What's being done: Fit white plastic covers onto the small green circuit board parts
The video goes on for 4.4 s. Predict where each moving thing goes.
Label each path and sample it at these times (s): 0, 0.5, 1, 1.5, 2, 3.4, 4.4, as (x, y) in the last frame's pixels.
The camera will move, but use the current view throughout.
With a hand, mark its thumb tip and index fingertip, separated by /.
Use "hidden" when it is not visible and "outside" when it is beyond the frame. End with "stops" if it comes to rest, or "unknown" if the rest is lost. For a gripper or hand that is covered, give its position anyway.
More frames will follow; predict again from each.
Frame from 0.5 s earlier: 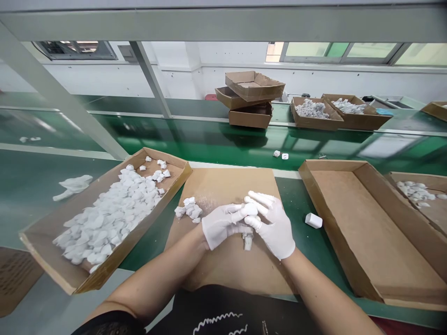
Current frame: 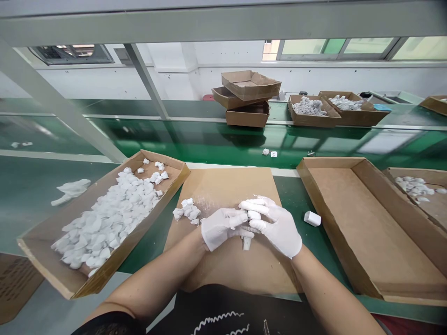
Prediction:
small green circuit board part: (249, 219) (243, 219) (243, 218) (246, 221) (242, 213) (243, 196) (243, 196)
right hand: (248, 218)/(241, 206) (251, 216)/(241, 198) (247, 230)/(244, 192) (249, 216)/(239, 208) (244, 217)/(243, 193) (253, 212)/(247, 203) (241, 216)/(247, 195)

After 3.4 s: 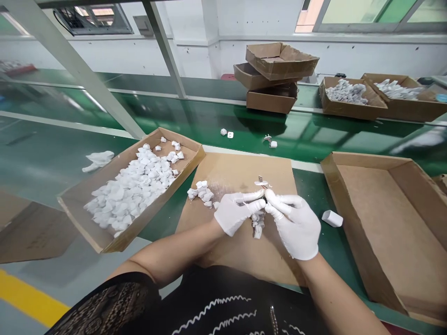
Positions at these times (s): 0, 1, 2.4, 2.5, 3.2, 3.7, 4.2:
small green circuit board part: (262, 183) (262, 183) (262, 206) (260, 206) (258, 207) (257, 206) (252, 204)
left hand: (267, 202)/(268, 193) (262, 196)/(265, 205) (264, 197)/(271, 211) (261, 194)/(269, 209) (260, 198)/(269, 209) (257, 200)/(269, 206) (259, 203)/(261, 205)
right hand: (272, 202)/(266, 192) (258, 205)/(268, 185) (252, 208)/(255, 187) (256, 208)/(251, 193) (263, 202)/(254, 197) (258, 208)/(254, 194) (255, 206)/(252, 185)

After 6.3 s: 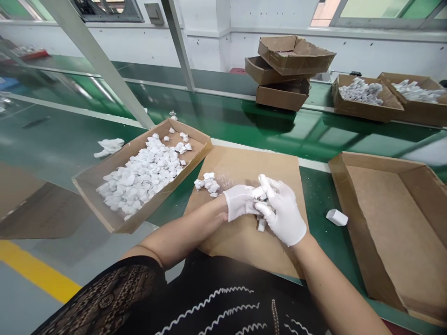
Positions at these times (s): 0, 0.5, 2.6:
left hand: (267, 198)/(262, 200) (270, 190)/(269, 199) (265, 191)/(270, 203)
right hand: (258, 201)/(260, 176) (262, 200)/(266, 174) (264, 201)/(260, 187)

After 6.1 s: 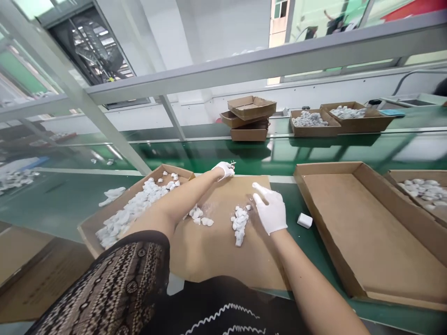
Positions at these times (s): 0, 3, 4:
right hand: (257, 195)/(254, 185) (275, 220)/(277, 201) (255, 203)/(254, 200)

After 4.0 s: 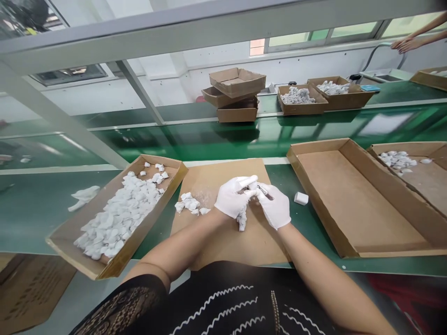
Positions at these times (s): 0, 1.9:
small green circuit board part: (246, 189) (208, 147)
white plastic cover: (254, 186) (215, 145)
left hand: (251, 191)/(255, 178) (234, 169)/(229, 161)
right hand: (256, 189)/(253, 186) (307, 235)/(307, 216)

